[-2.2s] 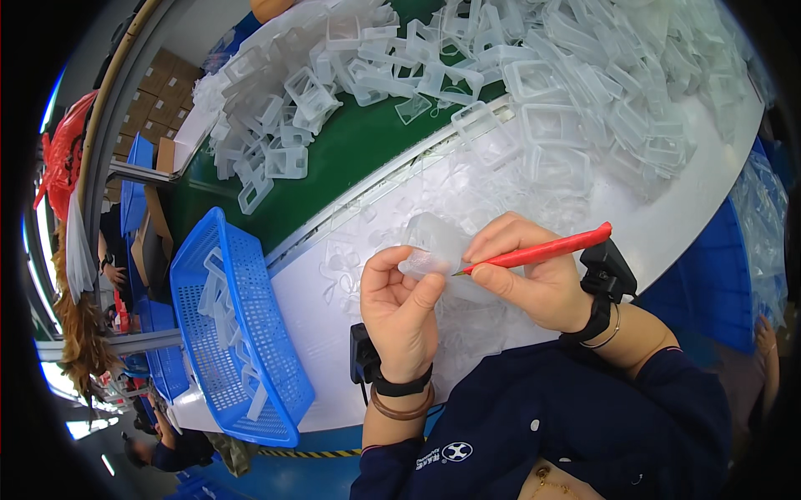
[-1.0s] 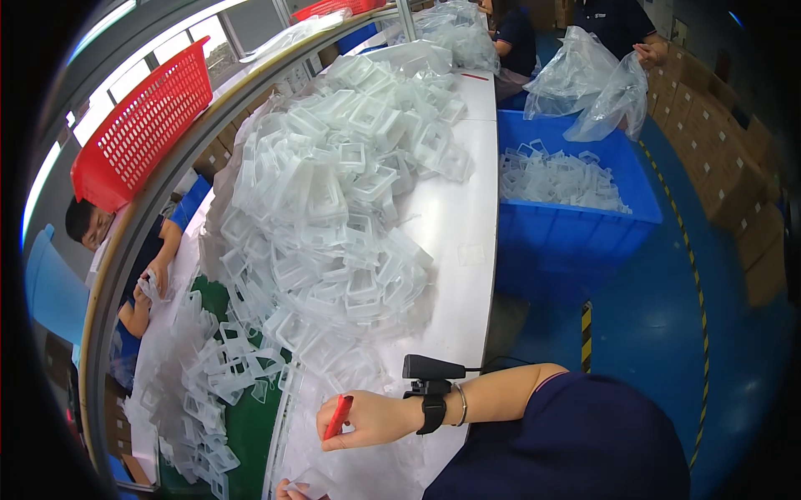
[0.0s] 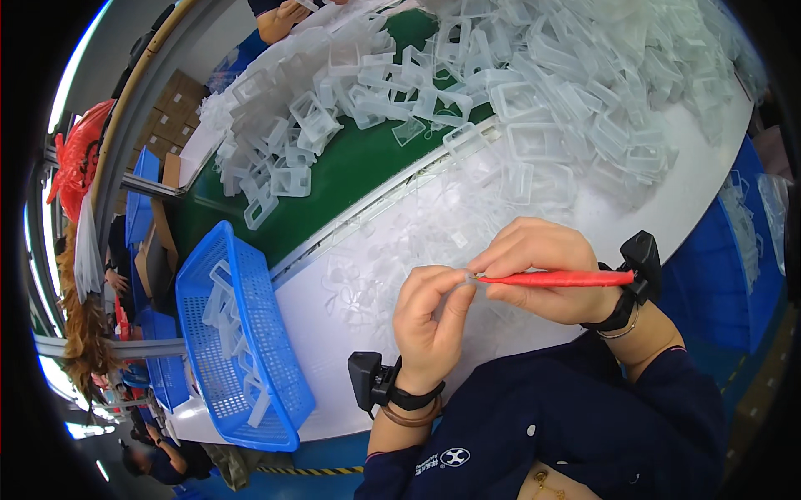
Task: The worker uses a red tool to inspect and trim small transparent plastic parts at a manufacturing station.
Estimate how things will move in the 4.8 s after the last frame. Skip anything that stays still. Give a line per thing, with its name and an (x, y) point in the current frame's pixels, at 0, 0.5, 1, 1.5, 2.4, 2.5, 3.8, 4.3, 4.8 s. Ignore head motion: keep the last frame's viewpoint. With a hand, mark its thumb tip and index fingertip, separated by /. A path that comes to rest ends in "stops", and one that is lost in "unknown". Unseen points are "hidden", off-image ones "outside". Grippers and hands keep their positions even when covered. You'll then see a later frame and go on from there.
red trimming knife: (554, 279) (556, 262) (536, 231) (552, 226) (536, 213) (537, 223) (470, 213) stops
translucent plastic case: (466, 287) (458, 294) (445, 283) (473, 274) (329, 298) (331, 303) hidden hidden hidden
left hand: (471, 287)/(466, 274) (464, 291)/(463, 280) (412, 289)/(406, 269) (458, 306)/(448, 283) (293, 359)/(290, 331) (290, 361)/(288, 334) unknown
right hand: (490, 291)/(494, 276) (493, 247)/(499, 234) (493, 274)/(490, 282) (501, 261)/(497, 267) (520, 217)/(529, 213) (515, 219)/(524, 214) (550, 183)/(554, 156) (753, 180)/(746, 177) (720, 160)/(713, 153)

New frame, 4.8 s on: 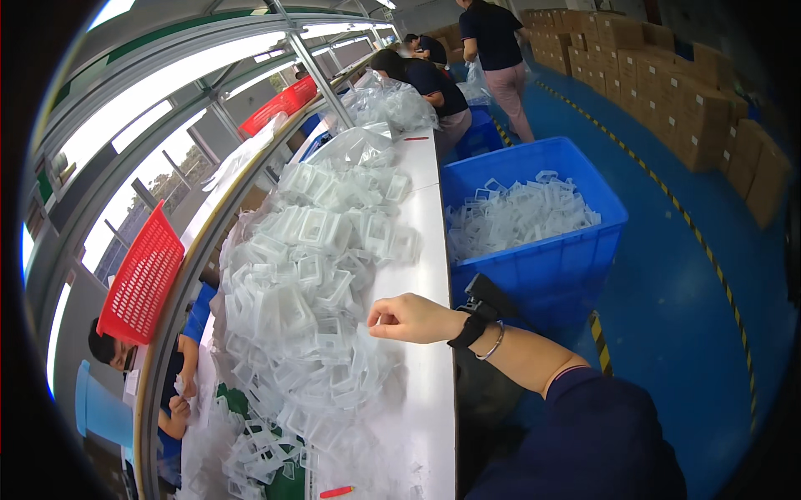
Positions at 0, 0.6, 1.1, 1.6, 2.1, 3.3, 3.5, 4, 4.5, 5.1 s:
red trimming knife: (337, 491) (337, 491) (337, 491) (334, 490) (355, 499) outside outside outside outside outside
translucent plastic case: (310, 462) (310, 462) (310, 462) (310, 462) (312, 460) outside outside outside stops
right hand: (375, 330)/(377, 324) (358, 392)/(361, 383) (330, 446)/(329, 435) (349, 489)/(343, 481) (366, 492)/(360, 488) outside outside outside outside outside

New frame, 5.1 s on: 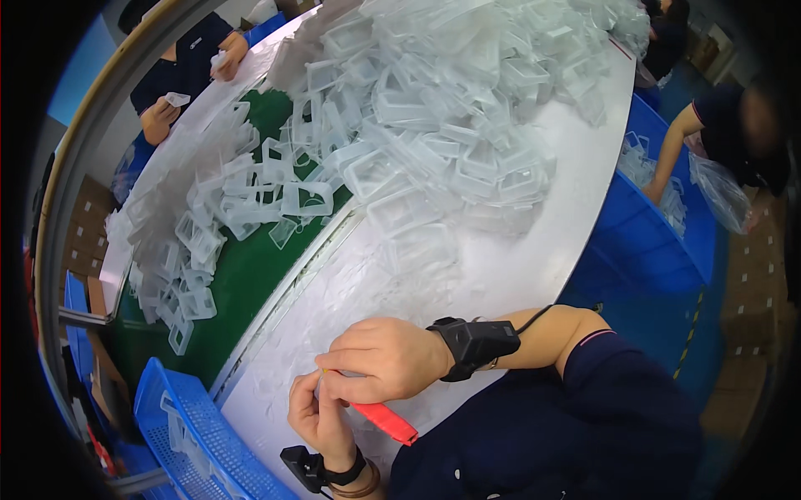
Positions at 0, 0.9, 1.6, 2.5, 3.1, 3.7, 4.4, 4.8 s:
red trimming knife: (379, 415) (340, 329) (394, 363) (553, 164) (386, 57) (424, 86) (434, 185) (415, 250)
translucent plastic case: (328, 387) (308, 370) (292, 439) hidden hidden hidden hidden hidden
large heap of translucent plastic cases: (451, 106) (451, 106) (451, 106) (442, 77) (467, 36) (442, 46) stops
left hand: (328, 383)/(328, 372) (276, 384)/(267, 358) (263, 479)/(255, 481) (433, 217)/(403, 145) (329, 112)/(301, 79) (272, 219)/(261, 208) (291, 271)/(281, 246) (289, 255)/(279, 238)
right hand: (348, 389)/(335, 380) (358, 309)/(357, 336) (389, 410)/(385, 404) (532, 164)/(523, 169) (360, 64)/(356, 64) (401, 92)/(393, 100) (371, 202)/(355, 193) (354, 274)/(338, 250)

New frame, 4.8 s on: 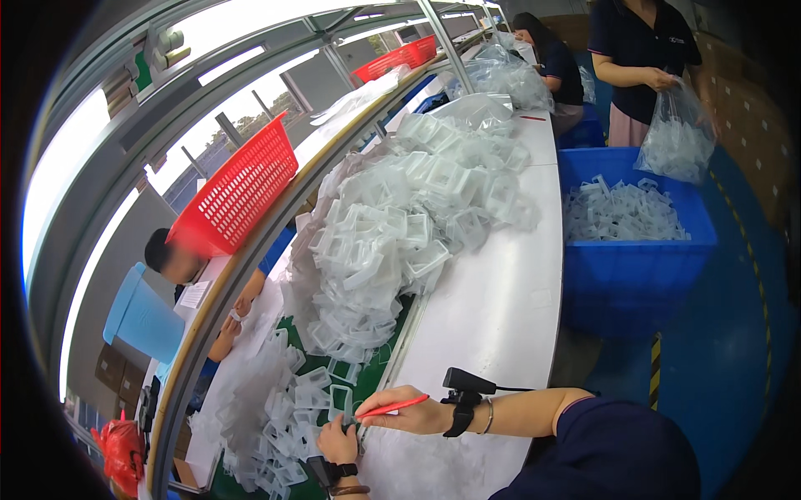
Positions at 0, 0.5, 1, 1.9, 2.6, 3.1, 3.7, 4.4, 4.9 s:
red trimming knife: (393, 406) (402, 386) (398, 427) (412, 432) (409, 392) (410, 428) (419, 439) (397, 408) (397, 420)
translucent plastic case: (350, 427) (349, 416) (357, 446) (379, 462) (398, 470) (395, 470) (391, 468) (377, 464) (369, 461)
left hand: (353, 429)/(342, 419) (352, 442)/(342, 432) (359, 471)/(333, 460) (391, 474)/(364, 454) (392, 473)/(379, 457) (399, 467)/(390, 457) (400, 466)/(392, 459) (361, 470)/(353, 455) (343, 472)/(333, 460)
right hand: (369, 426)/(358, 416) (392, 395)/(387, 403) (392, 445)/(390, 452) (394, 461)/(388, 456) (391, 414)/(388, 407) (394, 456)/(387, 451) (395, 459)/(388, 453) (391, 423)/(394, 429) (394, 414)/(397, 432)

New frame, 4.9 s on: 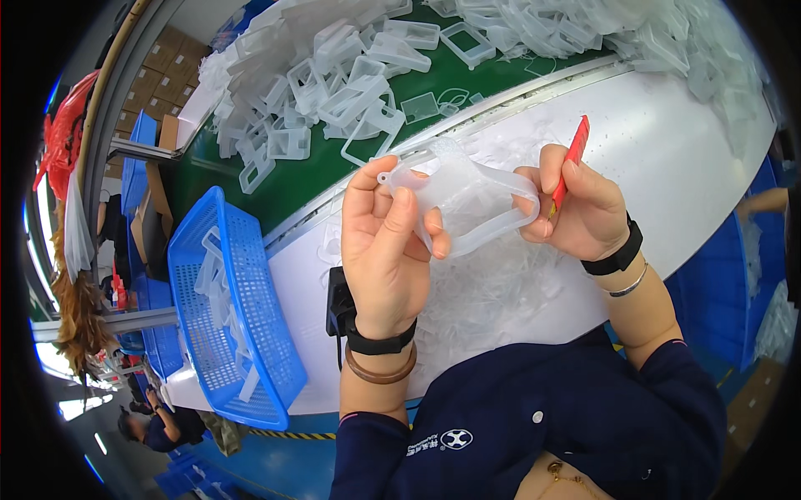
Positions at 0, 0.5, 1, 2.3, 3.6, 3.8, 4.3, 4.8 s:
red trimming knife: (568, 171) (576, 227) (569, 250) (559, 188) (537, 281) (552, 276) (618, 223) (607, 231)
translucent plastic case: (463, 200) (453, 200) (429, 237) hidden hidden hidden hidden hidden
translucent plastic case: hidden hidden hidden (493, 215) (482, 209) (488, 205) (495, 227) (500, 232)
left hand: (399, 193)/(391, 157) (403, 225)/(397, 203) (375, 271)/(357, 250) (470, 224)/(447, 174) (486, 236)/(430, 154) (483, 234)/(435, 162) (490, 242)/(478, 201) (479, 238)/(489, 214)
right hand: (570, 157)/(551, 189) (520, 233)/(527, 223) (512, 262)/(515, 254) (502, 232)/(502, 222) (497, 246)/(500, 226) (509, 227)/(512, 205) (546, 201)/(541, 177) (530, 239)/(522, 218)

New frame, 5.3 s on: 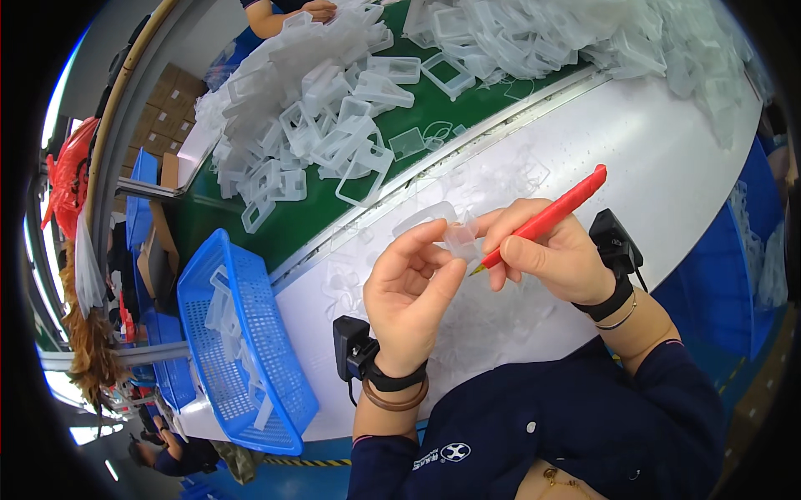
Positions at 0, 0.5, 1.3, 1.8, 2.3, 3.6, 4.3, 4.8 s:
red trimming knife: (541, 220) (549, 214) (574, 175) (546, 210) (574, 234) (513, 206) (514, 246) (489, 286)
translucent plastic case: (441, 232) (450, 233) (450, 248) (486, 295) (454, 265) (443, 282) (404, 293) (371, 354)
left hand: (457, 268)/(437, 222) (465, 273)/(446, 227) (448, 278)/(425, 231) (454, 279)/(451, 239) (471, 264)/(459, 242) (428, 266)/(426, 255) (327, 291)/(332, 272) (352, 378)/(325, 383)
right hand: (503, 247)/(486, 252) (505, 232)/(490, 233) (535, 177)/(537, 172) (510, 265)/(503, 266) (505, 257)/(505, 246) (492, 197)/(503, 190) (508, 241)/(491, 273) (471, 312)/(470, 321)

